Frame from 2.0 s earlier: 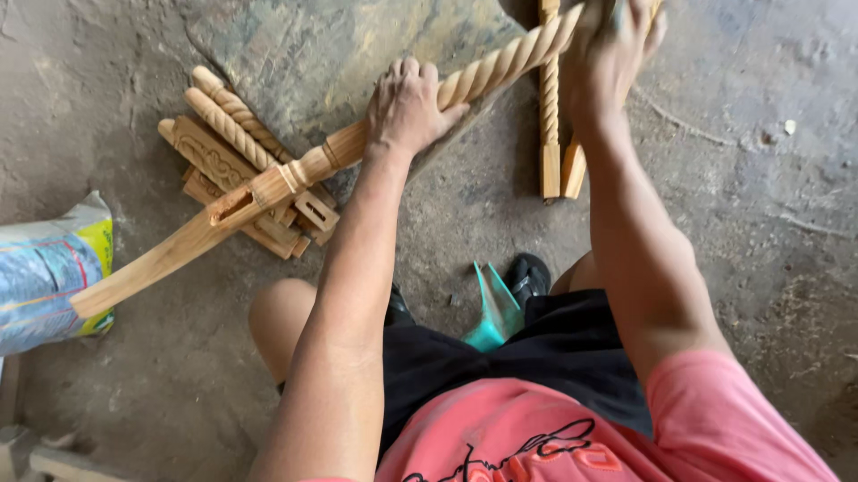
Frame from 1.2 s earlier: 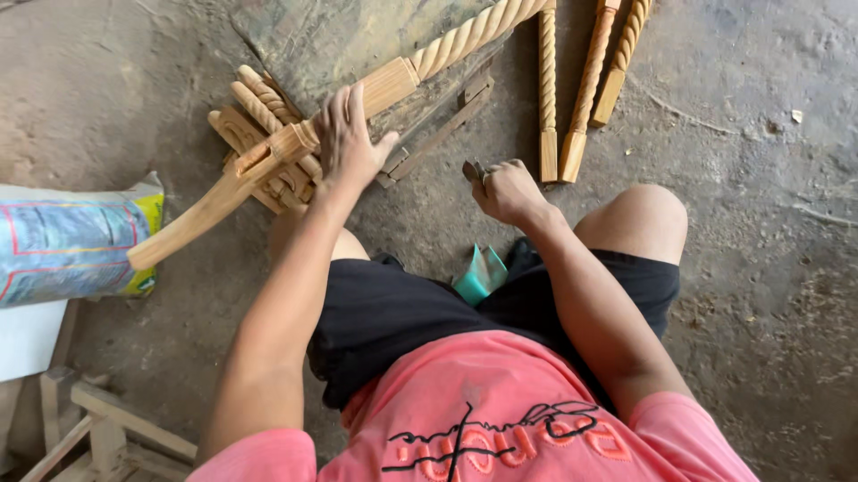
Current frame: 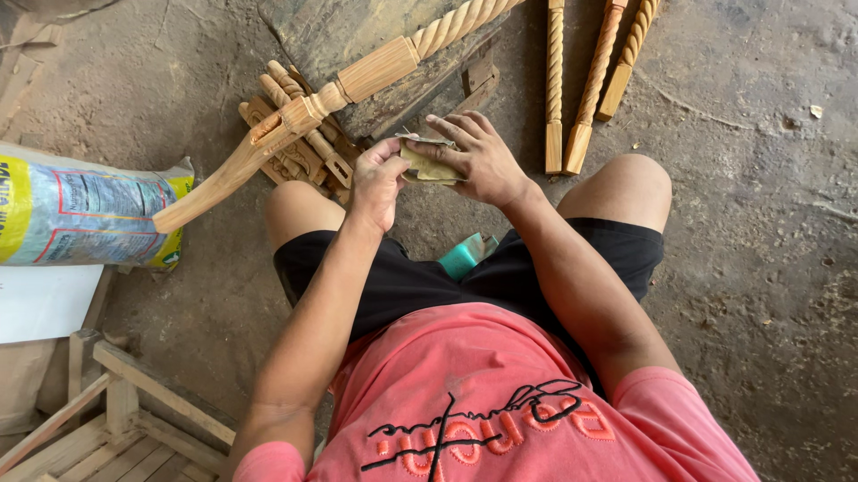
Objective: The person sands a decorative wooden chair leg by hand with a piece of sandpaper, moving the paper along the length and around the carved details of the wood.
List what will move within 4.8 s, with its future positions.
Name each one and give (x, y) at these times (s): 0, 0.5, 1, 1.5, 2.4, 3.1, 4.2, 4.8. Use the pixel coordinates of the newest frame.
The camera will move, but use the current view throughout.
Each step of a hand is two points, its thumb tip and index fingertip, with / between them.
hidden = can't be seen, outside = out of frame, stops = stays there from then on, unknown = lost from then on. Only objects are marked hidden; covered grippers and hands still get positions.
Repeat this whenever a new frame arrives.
long carved wooden chair leg: (370, 74) (370, 74) (370, 74) (373, 102) (374, 110) (371, 106) (377, 114) (376, 119)
folded piece of sandpaper: (428, 161) (429, 166) (468, 101) (490, 78) (441, 60) (449, 60) (475, 38) (490, 31)
left hand: (407, 158)/(417, 142) (409, 158)/(417, 143) (421, 65)/(410, 56) (442, 96)/(418, 60) (424, 73)/(420, 76) (437, 83)/(420, 76) (430, 79)/(424, 71) (449, 95)/(423, 80)
right hand: (432, 181)/(408, 142) (437, 177)/(402, 144) (460, 108)/(454, 83) (486, 80)/(485, 74) (437, 59)/(443, 39) (446, 70)/(438, 54) (466, 45)/(482, 60) (481, 45)/(483, 42)

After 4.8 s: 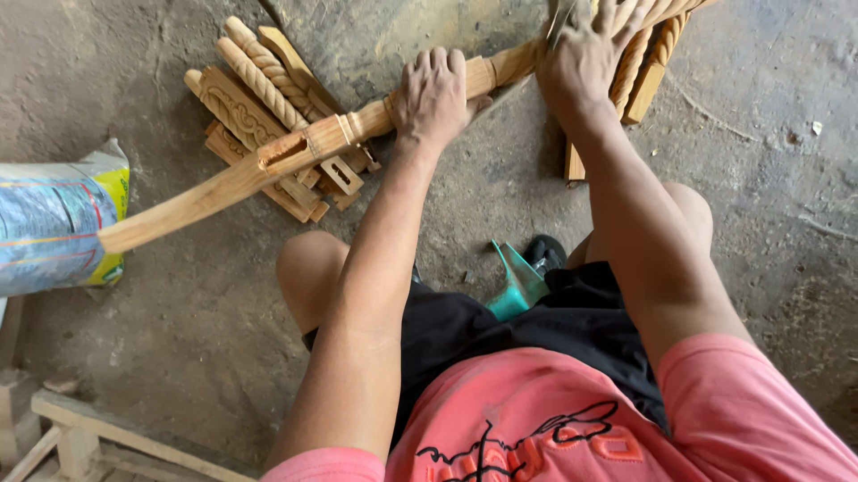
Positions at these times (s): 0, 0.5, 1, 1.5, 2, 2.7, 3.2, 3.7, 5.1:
folded piece of sandpaper: (560, 21) (494, 59) (536, 24) outside (545, 1) outside (565, 20) outside (552, 68)
left hand: (483, 89)/(450, 63) (477, 78)/(453, 38) (457, 83)/(450, 68) (473, 86)/(450, 71) (487, 85)/(452, 74) (472, 81)/(451, 60) (467, 79)/(453, 54) (487, 94)/(451, 65) (479, 94)/(445, 62)
right hand: (547, 40)/(545, 32) (514, 67)/(519, 57) (530, 47)/(537, 18) outside (539, 31)/(541, 42) (561, 36)/outside (569, 57)/(577, 34) outside (549, 69)/(558, 37)

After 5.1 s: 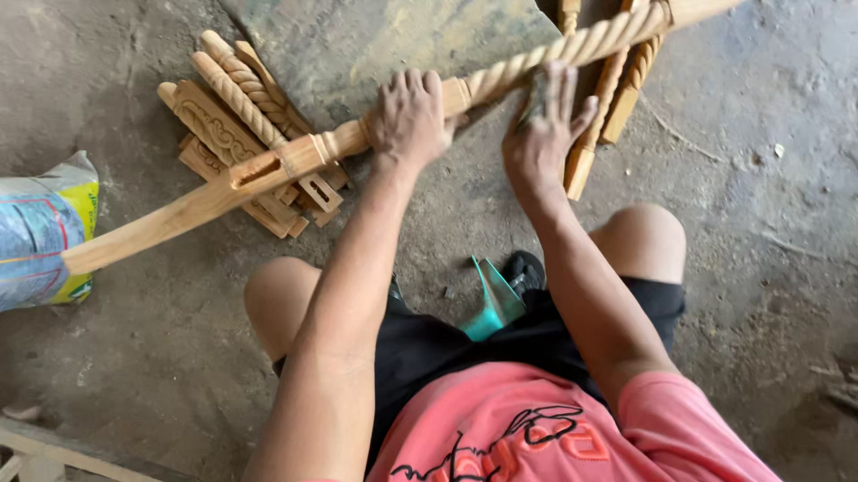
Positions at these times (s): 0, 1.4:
folded piece of sandpaper: (532, 99) (581, 26)
left hand: (462, 121)/(428, 90) (471, 102)/(459, 79)
right hand: (529, 100)/(538, 69) (569, 39)/(574, 64)

